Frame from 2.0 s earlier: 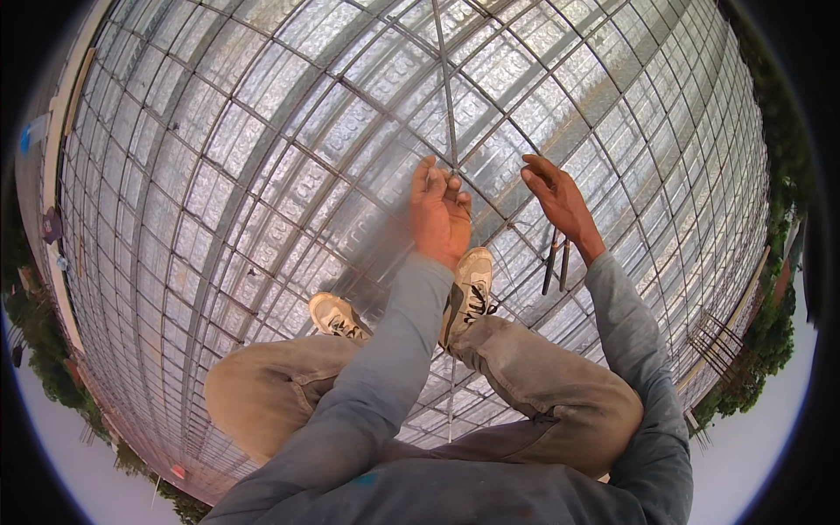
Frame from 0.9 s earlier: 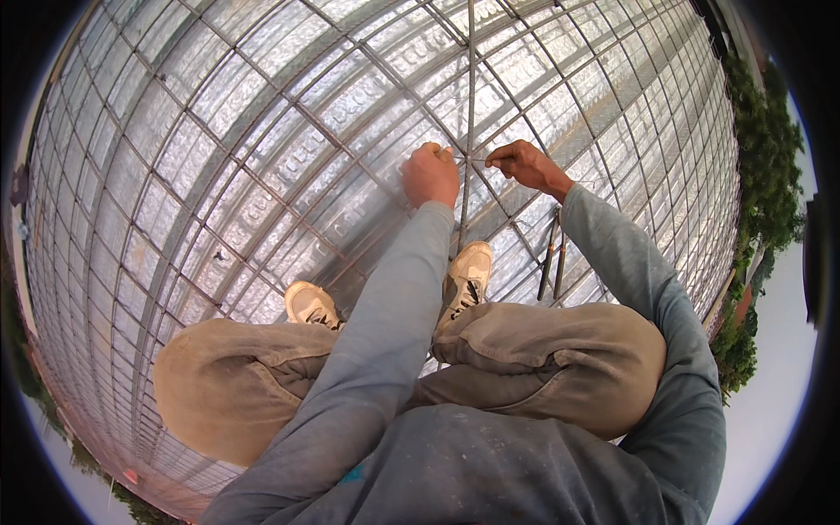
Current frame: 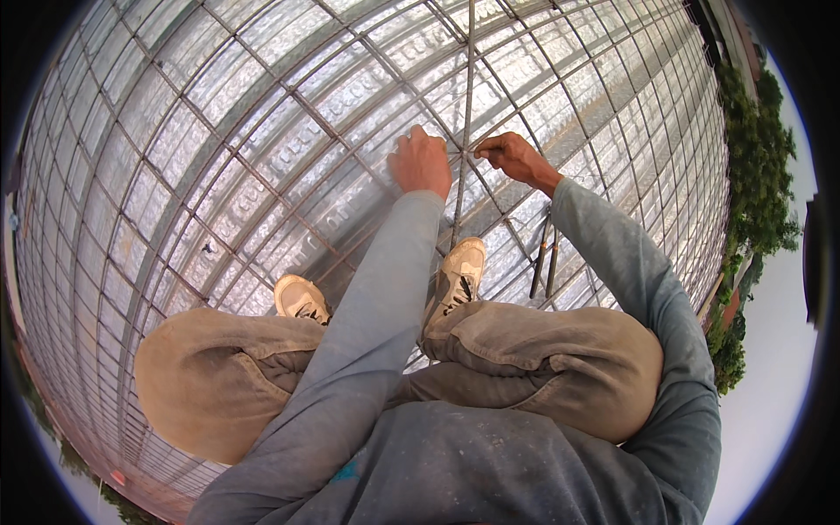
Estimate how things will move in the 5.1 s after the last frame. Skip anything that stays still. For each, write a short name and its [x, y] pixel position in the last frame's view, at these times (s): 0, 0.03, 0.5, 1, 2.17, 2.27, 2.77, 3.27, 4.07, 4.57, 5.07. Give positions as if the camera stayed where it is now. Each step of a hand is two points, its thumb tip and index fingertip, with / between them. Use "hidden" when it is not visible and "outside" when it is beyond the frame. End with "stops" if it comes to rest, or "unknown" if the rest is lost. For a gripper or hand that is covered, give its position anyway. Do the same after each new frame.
metal tying pincers: [545, 247] [545, 247] [545, 247] [545, 247] [545, 247] [545, 247] [550, 244] [588, 174] [521, 154] [526, 192] [531, 192]
thin tie wire: [462, 154] [461, 154] [477, 153] [476, 154] [481, 175] [499, 179] [479, 164] [476, 159] [475, 162] hidden hidden
left hand: [439, 156]/[442, 154] [438, 156]/[442, 154] [460, 157]/[454, 157] [466, 155]/[467, 150] [476, 165]/[471, 159] [490, 179]/[479, 176] [466, 158]/[485, 162] [476, 155]/[487, 165] [479, 164]/[486, 164] [494, 158]/[518, 168] [512, 153]/[522, 163]
right hand: [489, 157]/[476, 154] [490, 156]/[476, 154] [491, 158]/[493, 156] [491, 161]/[497, 165] [495, 161]/[491, 185] [540, 156]/[530, 178] [528, 260]/[559, 239] [576, 197]/[579, 190] [537, 161]/[545, 158] [525, 214]/[534, 217] [548, 201]/[549, 208]

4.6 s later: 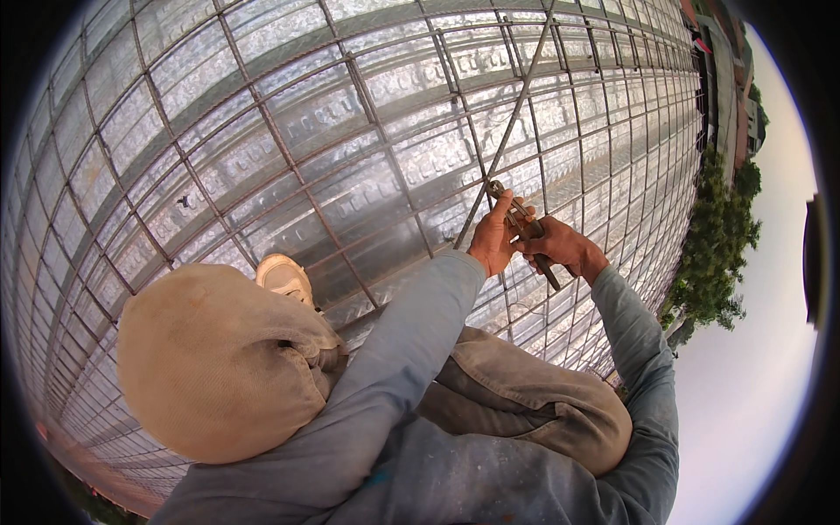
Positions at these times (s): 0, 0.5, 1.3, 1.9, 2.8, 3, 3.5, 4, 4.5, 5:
metal tying pincers: [524, 227] [527, 227] [528, 221] [527, 205] [525, 228] [522, 214] [521, 223] [516, 229] [513, 241] [508, 235]
left hand: [507, 190]/[521, 203] [521, 189]/[526, 201] [531, 182]/[531, 194] [520, 175]/[527, 192] [517, 181]/[524, 199] [505, 176]/[511, 188] [517, 199]/[504, 199] [512, 204]/[515, 207] [513, 219]/[517, 216] [507, 220]/[503, 218]
right hand: [521, 248]/[526, 252] [545, 242]/[540, 247] [541, 256]/[549, 257] [556, 232]/[559, 225] [532, 261]/[540, 264] [535, 240]/[544, 226] [526, 250]/[523, 212] [514, 242]/[515, 232] [523, 224]/[515, 223] [564, 222]/[558, 215]

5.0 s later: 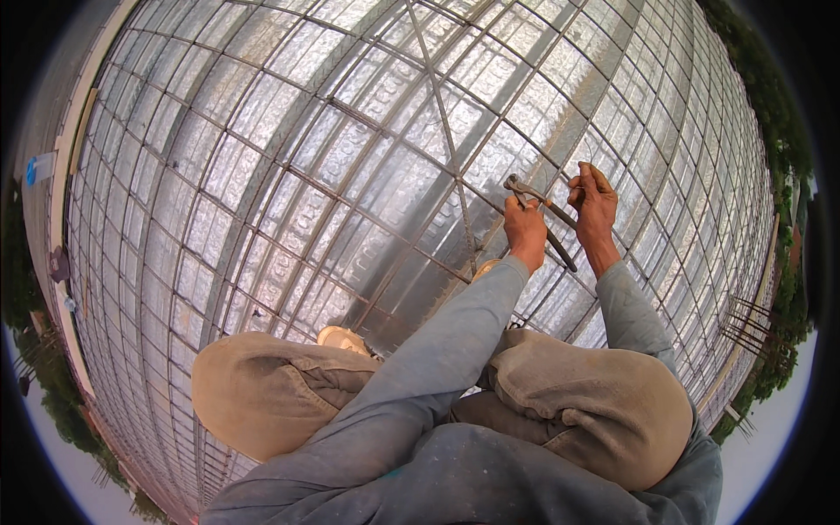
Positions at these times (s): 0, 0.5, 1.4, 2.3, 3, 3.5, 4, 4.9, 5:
thin tie wire: [572, 171] [566, 161] [555, 154] [496, 104] [372, 85] [443, 105] [452, 101] [460, 89] [454, 90]
left hand: [535, 200]/[532, 200] [537, 201]/[533, 207] [551, 150]/[551, 147] [444, 82]/[466, 79] [306, 124]/[318, 108] [396, 113]/[401, 120] [430, 98]/[423, 101] [451, 98]/[459, 91] [447, 100]/[452, 91]
right hand: [585, 169]/[578, 165] [580, 157]/[571, 158] [554, 164]/[555, 173] [541, 163]/[533, 141] [459, 71]/[454, 58] [486, 99]/[474, 98] [469, 99]/[461, 100] [468, 91]/[473, 92] [458, 85]/[464, 85]

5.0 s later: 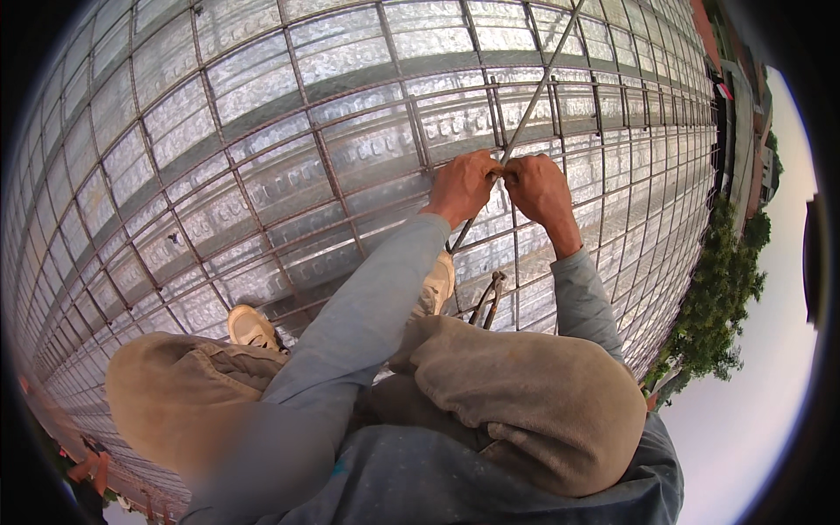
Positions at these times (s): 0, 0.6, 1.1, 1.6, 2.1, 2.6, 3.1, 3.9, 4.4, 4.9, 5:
metal tying pincers: [488, 302] [488, 302] [488, 302] [518, 271] [554, 230] [541, 199] [540, 195] [547, 206] [551, 177] [548, 218] [546, 216]
thin tie wire: [501, 171] [496, 170] [507, 183] [511, 180] [512, 183] [510, 189] [510, 190] [511, 191] [515, 196] hidden hidden
left hand: [488, 173]/[499, 169] [483, 171]/[490, 154] [520, 194]/[502, 199] [519, 193]/[520, 191] [516, 196]/[514, 193] [515, 199]/[515, 194] [520, 198]/[522, 200] [528, 195]/[525, 215] [542, 203]/[531, 216] [529, 190]/[518, 210] [534, 193]/[520, 213]
right hand: [510, 171]/[511, 173] [497, 182]/[499, 198] [531, 263]/[533, 267] [494, 297]/[505, 299] [552, 241]/[549, 221] [556, 217]/[536, 188] [551, 210]/[548, 189] [542, 206]/[551, 216] [572, 188]/[572, 155] [561, 208]/[558, 243] [557, 223]/[559, 241]

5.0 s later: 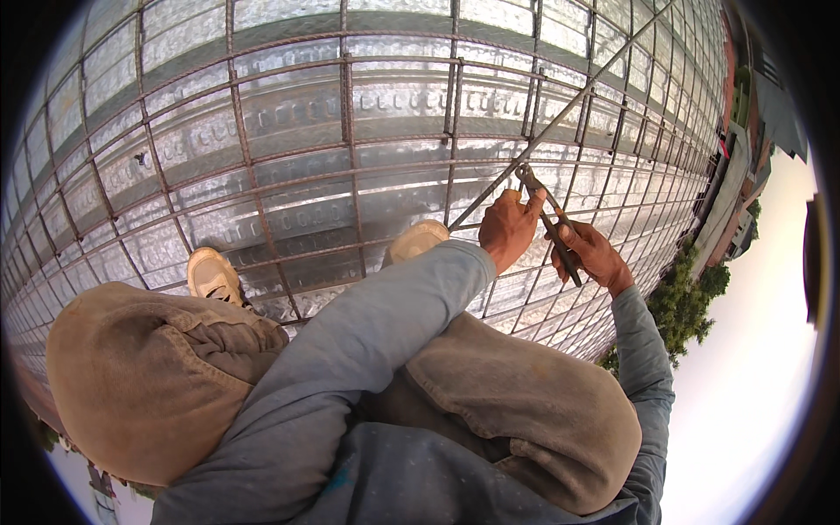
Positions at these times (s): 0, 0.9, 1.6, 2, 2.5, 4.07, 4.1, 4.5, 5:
metal tying pincers: [550, 219] [556, 213] [563, 199] [560, 211] [555, 217] [534, 264] [534, 263] [500, 269] [506, 267]
left hand: [544, 192]/[520, 207] [546, 188]/[519, 199] [545, 186]/[543, 210] [536, 171]/[531, 202] [508, 159]/[521, 196] [523, 204]/[514, 214] [524, 204]/[515, 213] [533, 209]/[522, 214] [550, 131]/[543, 140]
right hand: [560, 229]/[553, 245] [577, 226]/[568, 252] [586, 231]/[594, 201] [574, 240]/[581, 233] [578, 228]/[569, 243] [532, 285]/[521, 265] [530, 285]/[521, 260] [496, 319]/[495, 283] [493, 288]/[497, 292]

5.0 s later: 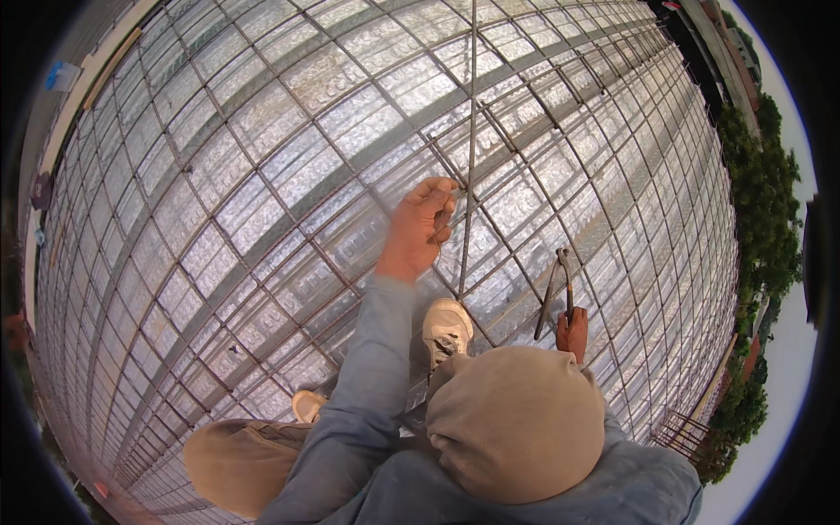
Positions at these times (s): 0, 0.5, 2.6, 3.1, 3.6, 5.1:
metal tying pincers: [556, 289] [549, 290] [576, 265] [543, 127] [592, 178] [577, 195]
left hand: [446, 180]/[452, 189] [343, 162]/[343, 165] unknown
right hand: [561, 313]/[568, 314] [555, 299]/[560, 304] [576, 280]/[575, 282] [532, 179]/[529, 175] [575, 197]/[575, 197] [486, 155]/[486, 160]

